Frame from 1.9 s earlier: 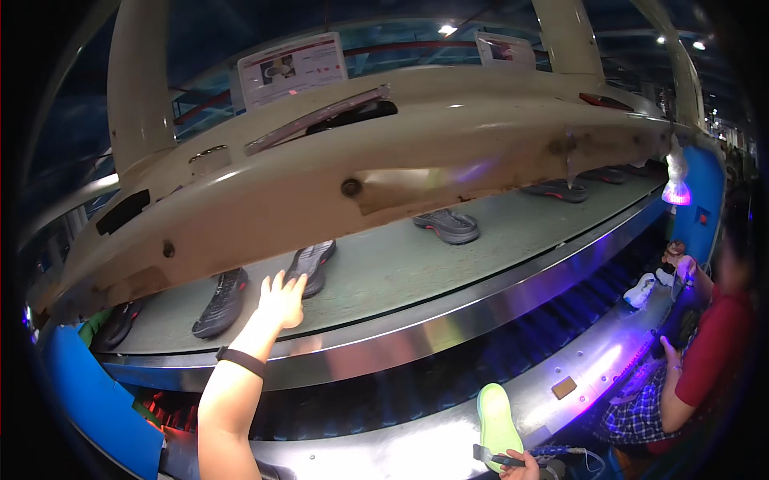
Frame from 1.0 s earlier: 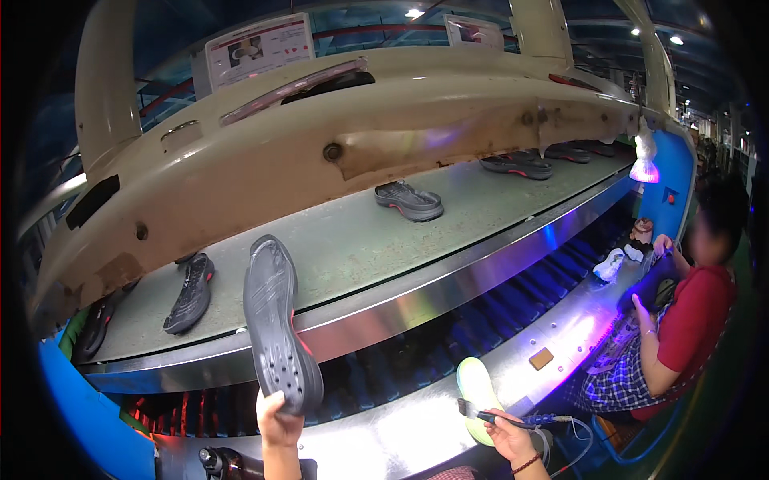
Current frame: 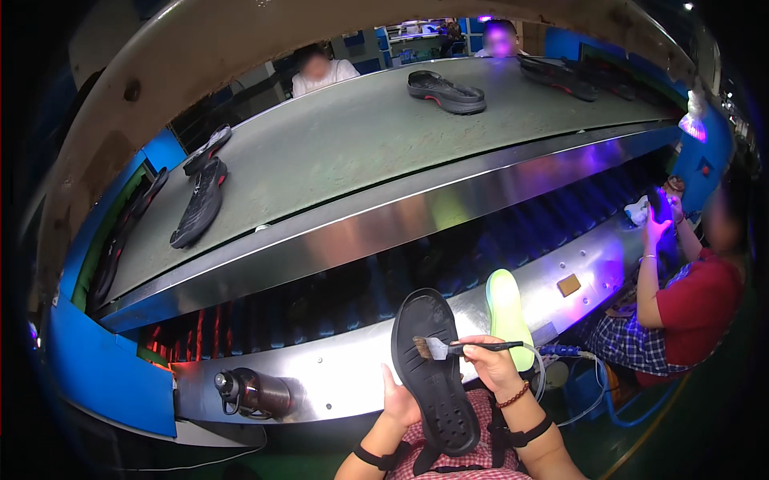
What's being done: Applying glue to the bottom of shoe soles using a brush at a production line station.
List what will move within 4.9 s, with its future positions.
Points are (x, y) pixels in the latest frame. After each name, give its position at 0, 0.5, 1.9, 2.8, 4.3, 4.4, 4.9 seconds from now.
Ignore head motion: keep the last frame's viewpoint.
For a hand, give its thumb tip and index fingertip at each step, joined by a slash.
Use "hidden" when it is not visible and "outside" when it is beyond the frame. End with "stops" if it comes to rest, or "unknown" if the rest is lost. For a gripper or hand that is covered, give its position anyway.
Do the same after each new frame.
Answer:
black shoe sole with red accent: (434, 372) (431, 373) (420, 369) (367, 355) (350, 315) (358, 310) (458, 337)
black-handled glue brush with tube: (466, 348) (457, 335) (445, 393) (453, 407) (453, 390) (448, 397) (478, 418)
left hand: (378, 365)/(439, 356) (374, 368)/(437, 353) (365, 359)/(416, 341) (313, 363)/(371, 321) (317, 399)/(367, 329) (339, 392)/(384, 329) (399, 394)/(431, 367)
right hand: (467, 350)/(460, 340) (454, 338)/(448, 328) (441, 396)/(431, 385) (452, 414)/(441, 405) (457, 401)/(449, 388) (448, 407)/(438, 393) (470, 431)/(454, 426)

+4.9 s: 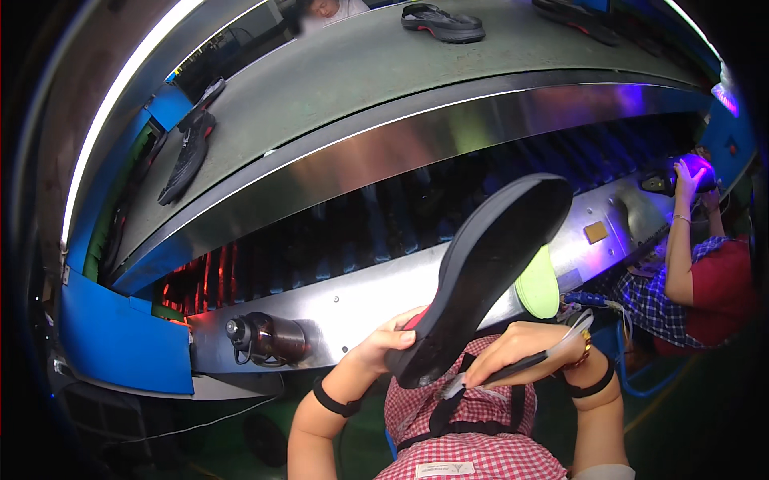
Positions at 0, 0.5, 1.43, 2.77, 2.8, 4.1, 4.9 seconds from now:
black shoe sole with red accent: (481, 276) (477, 315) (444, 312) (390, 313) (389, 314) (392, 313) (384, 307)
black-handled glue brush with tube: (499, 373) (502, 358) (521, 337) (474, 391) (477, 391) (500, 367) (517, 337)
left hand: (412, 341)/(449, 309) (422, 338)/(457, 330) (350, 330)/(391, 324) (325, 310)/(387, 282) (325, 312)/(389, 282) (316, 337)/(391, 265) (303, 343)/(374, 255)
right hand: (489, 388)/(472, 381) (507, 369)/(486, 366) (523, 354)/(511, 343) (462, 393)/(458, 384) (467, 392)/(463, 383) (501, 374)/(491, 364) (517, 354)/(507, 342)

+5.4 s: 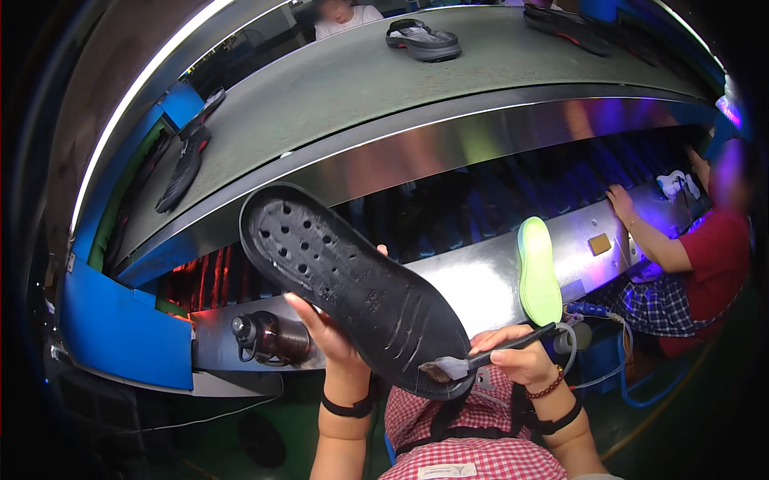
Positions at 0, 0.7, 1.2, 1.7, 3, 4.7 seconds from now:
black shoe sole with red accent: (353, 292) (391, 258) (477, 289) (475, 315) (450, 316) (455, 308)
black-handled glue brush with tube: (487, 356) (480, 375) (487, 382) (508, 370) (526, 334) (510, 282)
left hand: (280, 300)/(347, 247) (347, 328)/(415, 284) (414, 327)/(454, 319) (434, 330)/(460, 332) (405, 343)/(430, 341) (418, 327)/(453, 324)
right hand: (493, 360)/(482, 349) (475, 394)/(460, 382) (493, 393)/(474, 389) (520, 383)/(493, 383) (533, 341)/(512, 344) (508, 286)/(504, 275)

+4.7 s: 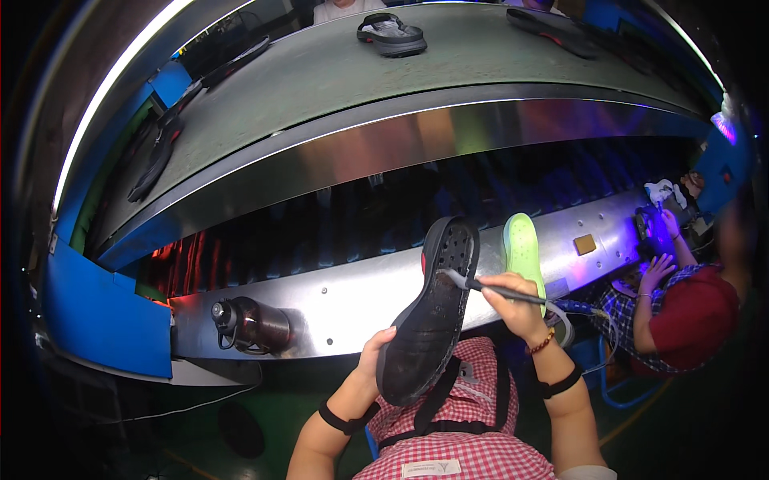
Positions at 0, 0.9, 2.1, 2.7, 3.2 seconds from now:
black shoe sole with red accent: (431, 312) (411, 309) (162, 135) stops
black-handled glue brush with tube: (489, 288) (426, 383) (529, 302) (524, 298) (521, 293)
left hand: (393, 328)/(429, 326) (384, 322)/(412, 323) (204, 150)/(221, 135) (328, 152)/(309, 135) (329, 151)/(314, 132)
right hand: (487, 292)/(483, 281) (429, 394)/(421, 374) (554, 294)/(531, 294) (552, 299)/(525, 296) (551, 295)/(523, 291)

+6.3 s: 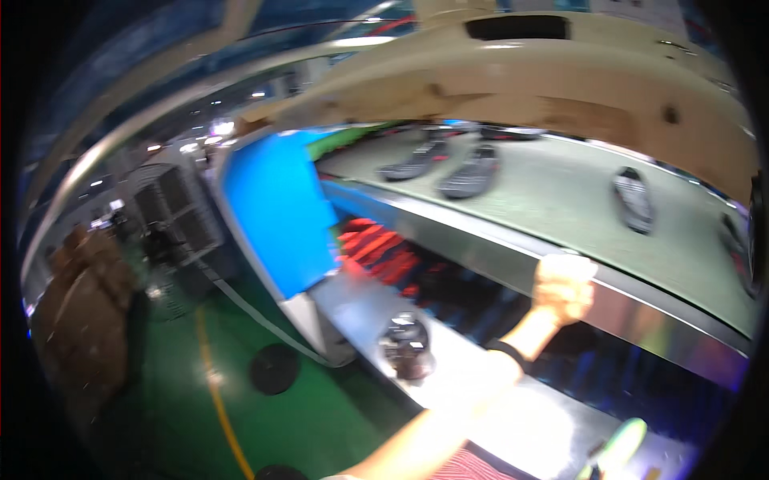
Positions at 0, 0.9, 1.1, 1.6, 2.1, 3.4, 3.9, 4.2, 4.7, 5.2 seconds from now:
black shoe sole with red accent: (633, 199) (633, 199) (633, 199) (643, 221) (642, 280) (569, 417) (555, 448) (557, 448) (559, 451) (552, 423)
black-handled glue brush with tube: (591, 467) outside outside outside (611, 479) hidden (585, 456) (589, 443) (592, 432) (542, 472)
left hand: (584, 291)/(582, 269) (635, 257)/(634, 213) (631, 257)/(630, 215) (623, 251)/(617, 238) (603, 300)/(615, 289) (529, 420)/(560, 434) (532, 427)/(557, 442) (527, 417)/(568, 436) (525, 418)/(568, 439) (516, 400)/(556, 410)
right hand: (603, 479)/(595, 475) outside outside outside outside/(617, 475) (582, 470)/(589, 462) (585, 460)/(590, 449) (587, 446)/(589, 436) (590, 430)/(592, 420) (534, 471)/(540, 460)

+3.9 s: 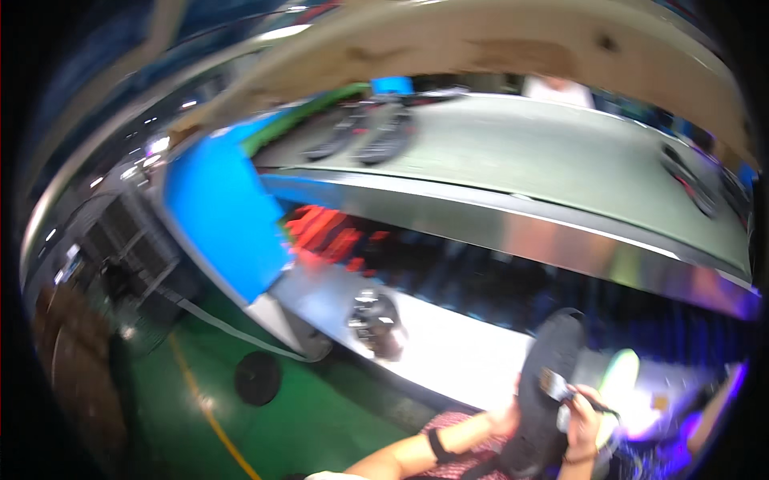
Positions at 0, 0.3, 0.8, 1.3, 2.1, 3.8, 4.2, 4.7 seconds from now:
black shoe sole with red accent: (543, 394) (542, 393) (545, 396) (531, 369) (553, 387) (528, 339) (521, 337) (532, 332)
black-handled glue brush with tube: (577, 397) (578, 384) (577, 372) (538, 420) (563, 414) (561, 433) (561, 440) (572, 429)
left hand: (515, 377)/(545, 388) (507, 368)/(554, 381) (504, 369)/(556, 384) (491, 353)/(535, 357) (500, 360)/(547, 362) (455, 342)/(532, 324) (449, 340)/(523, 322) (460, 331)/(528, 313)
right hand: (578, 401)/(580, 389) (576, 387)/(575, 377) (575, 371)/(574, 361) (528, 421)/(532, 409) (554, 419)/(556, 404) (553, 442)/(556, 430) (555, 450)/(556, 436) (566, 441)/(568, 426)

